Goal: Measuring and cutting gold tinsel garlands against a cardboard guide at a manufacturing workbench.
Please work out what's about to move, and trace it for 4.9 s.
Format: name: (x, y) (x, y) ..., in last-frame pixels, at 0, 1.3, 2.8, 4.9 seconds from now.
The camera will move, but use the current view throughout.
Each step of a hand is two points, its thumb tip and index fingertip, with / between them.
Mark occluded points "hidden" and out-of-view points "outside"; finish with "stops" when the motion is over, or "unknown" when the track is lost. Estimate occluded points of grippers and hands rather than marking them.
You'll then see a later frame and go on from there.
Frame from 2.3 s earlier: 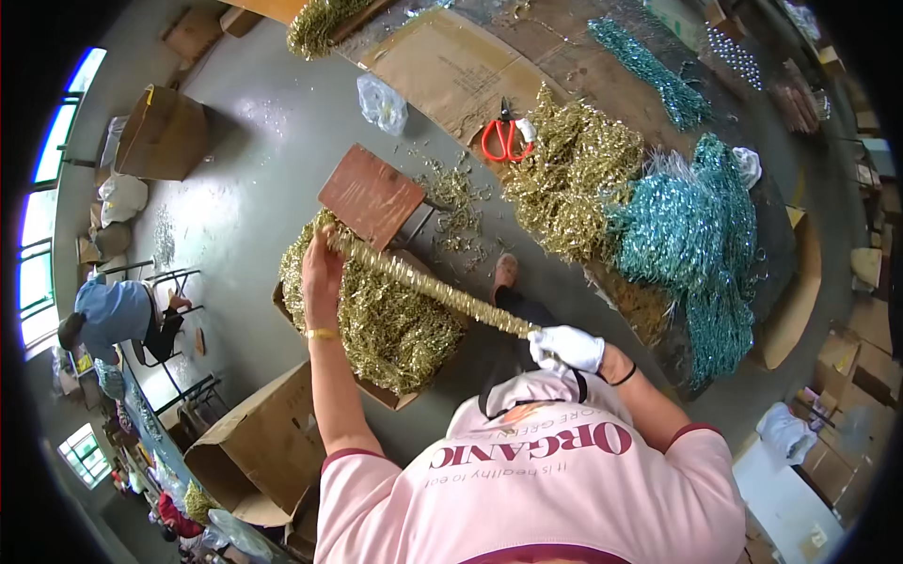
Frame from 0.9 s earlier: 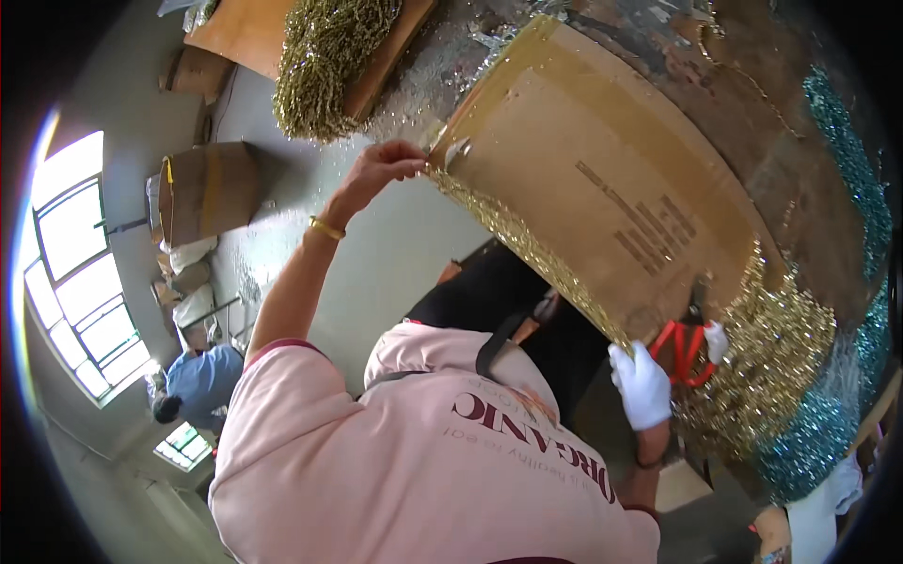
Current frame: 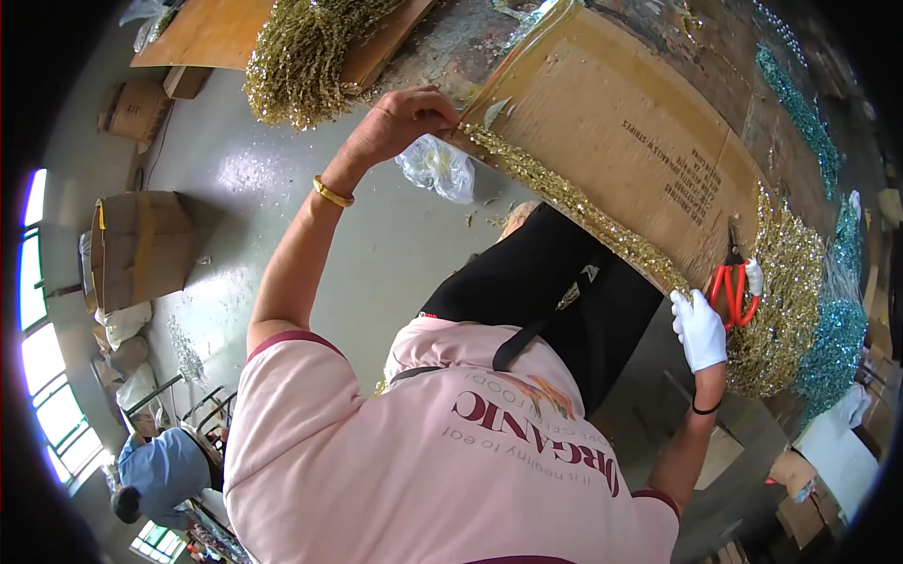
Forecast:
gold tinsel garland bundle: (581, 207) (599, 226) (578, 197) (604, 215)
red-handled scissors: (734, 282) (734, 282) (734, 282) (717, 265)
left hand: (446, 122)/(452, 120) (405, 110)/(414, 107) (438, 119)/(446, 114) (654, 272)/(668, 276)
right hand: (676, 291)/(677, 309) (706, 319)/(716, 317) (685, 300)/(693, 288) (713, 281)/(731, 269)

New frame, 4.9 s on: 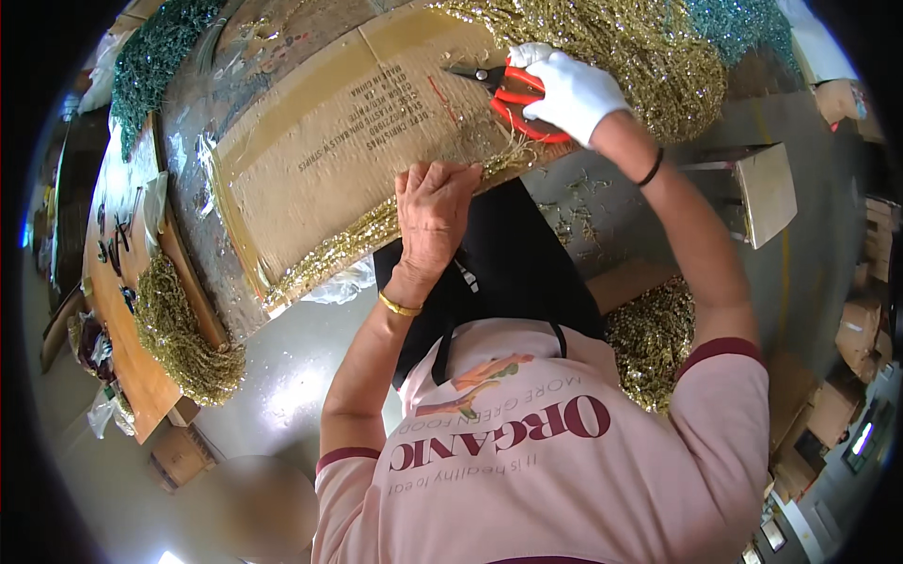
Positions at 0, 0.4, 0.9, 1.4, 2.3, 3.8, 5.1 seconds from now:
red-handled scissors: (516, 93) (548, 51) (575, 105) (567, 231) (535, 242) stops
right hand: (533, 106)/(535, 73) (540, 74)/(557, 40) (583, 52)/(529, 111) (560, 231)/(538, 231) (513, 244)/(505, 251) (508, 261)/(516, 258) (504, 235)/(530, 264)

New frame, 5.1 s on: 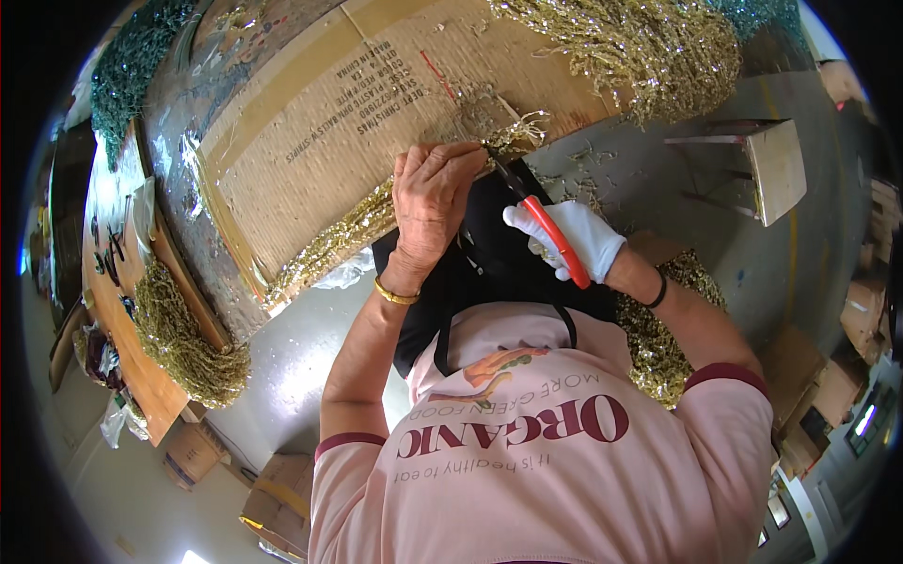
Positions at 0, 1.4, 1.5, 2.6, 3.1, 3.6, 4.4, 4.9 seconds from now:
right hand: (511, 217)/(539, 246) (514, 231)/(542, 227) (513, 228)/(544, 228) (512, 217)/(554, 242) (529, 220)/(539, 238) (512, 228)/(533, 237) (518, 223)/(539, 222) (519, 216)/(549, 229)

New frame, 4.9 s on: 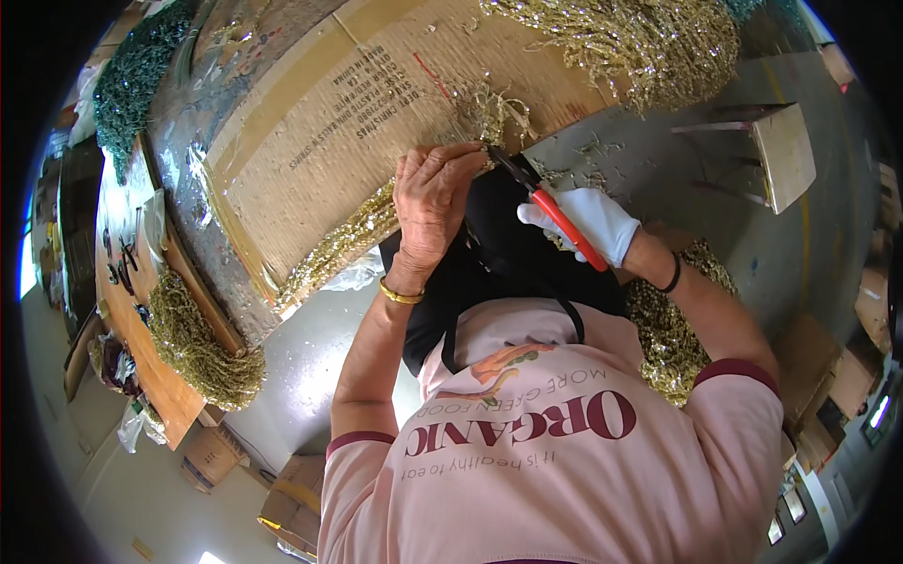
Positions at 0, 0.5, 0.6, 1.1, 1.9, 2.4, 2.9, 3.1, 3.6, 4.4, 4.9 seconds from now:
gold tinsel garland bundle: (370, 220) (368, 219) (370, 218) (373, 226) (367, 247) (362, 220) stops
left hand: (473, 167)/(478, 156) (472, 168)/(479, 159) (474, 167)/(482, 158) (476, 177)/(485, 164) (484, 194)/(493, 181) (472, 168)/(482, 157) (471, 173)/(483, 160) stops
right hand: (522, 212)/(554, 224) (519, 216)/(552, 219) (521, 211)/(551, 209) (522, 210)/(538, 253) (534, 216)/(544, 240) (527, 191)/(532, 223) (528, 202)/(543, 230) (536, 202)/(542, 229) (526, 212)/(533, 214) (523, 210)/(534, 199) (519, 214)/(533, 207)

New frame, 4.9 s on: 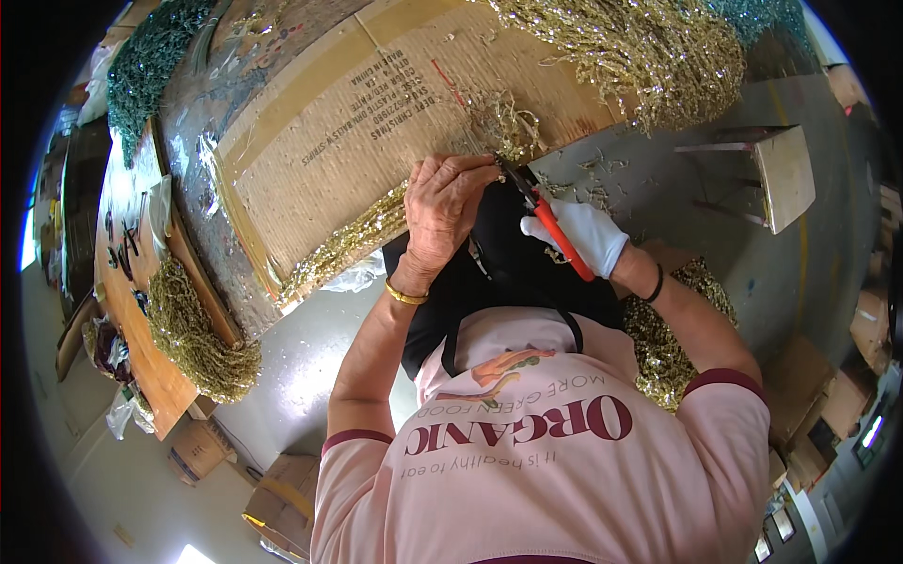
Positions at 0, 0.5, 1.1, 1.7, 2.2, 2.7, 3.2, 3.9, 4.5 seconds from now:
gold tinsel garland bundle: (375, 221) (357, 239) (374, 221) (242, 454) (180, 373) hidden hidden hidden hidden
red-handled scissors: (549, 221) (552, 182) (527, 124) (578, 171) (560, 205) (650, 156) (687, 182) (700, 188) (690, 210)
left hand: (481, 183)/(494, 170) (481, 179)/(481, 168) (310, 284)/(296, 275) (226, 489)/(217, 467) (137, 325)/(128, 319) (260, 207)/(243, 172) (559, 203)/(571, 167) (464, 3)/outside outside
right hand: (525, 222)/(538, 217) (510, 197)/(516, 176) (526, 133)/(537, 82) (597, 123)/(548, 133) (602, 160)/(563, 182) (638, 131)/(620, 122) (693, 164)/(674, 145) (708, 166)/(695, 154) (702, 186)/(682, 187)

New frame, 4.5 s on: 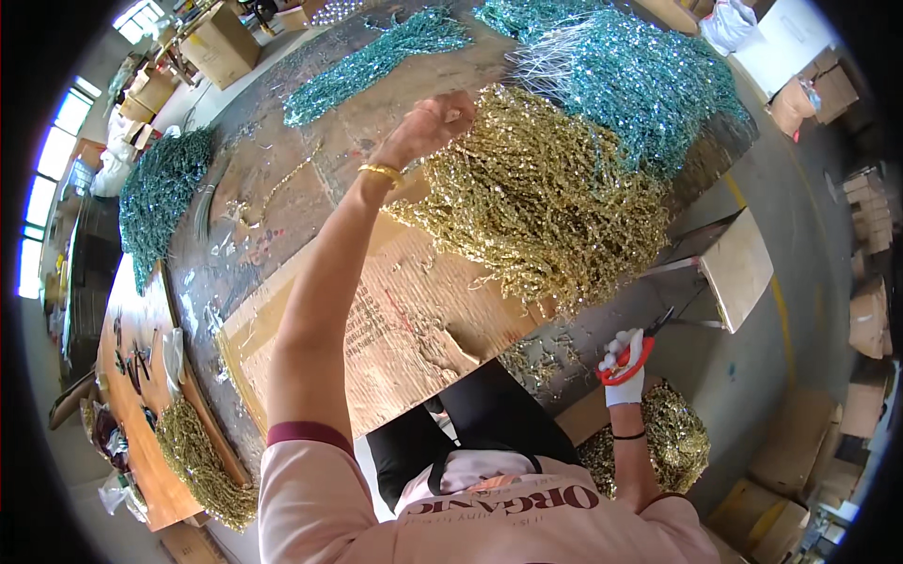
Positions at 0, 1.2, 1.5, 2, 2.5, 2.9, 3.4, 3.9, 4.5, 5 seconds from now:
red-handled scissors: (631, 355) (645, 317) (561, 185) (558, 199) stops
gold tinsel garland bundle: hidden (475, 43) (197, 317) (294, 404) (309, 362) (358, 378) (352, 417) (418, 470) (409, 469) (390, 418)
right hand: (639, 331)/(621, 336) (622, 297)/(625, 277) (554, 188)/(566, 147) (232, 343)/(211, 273) (441, 382)/(440, 349) (512, 354)/(496, 310) (351, 426)/(349, 409) (467, 480)/(460, 462) (513, 455)/(499, 435) (483, 378)/(458, 359)

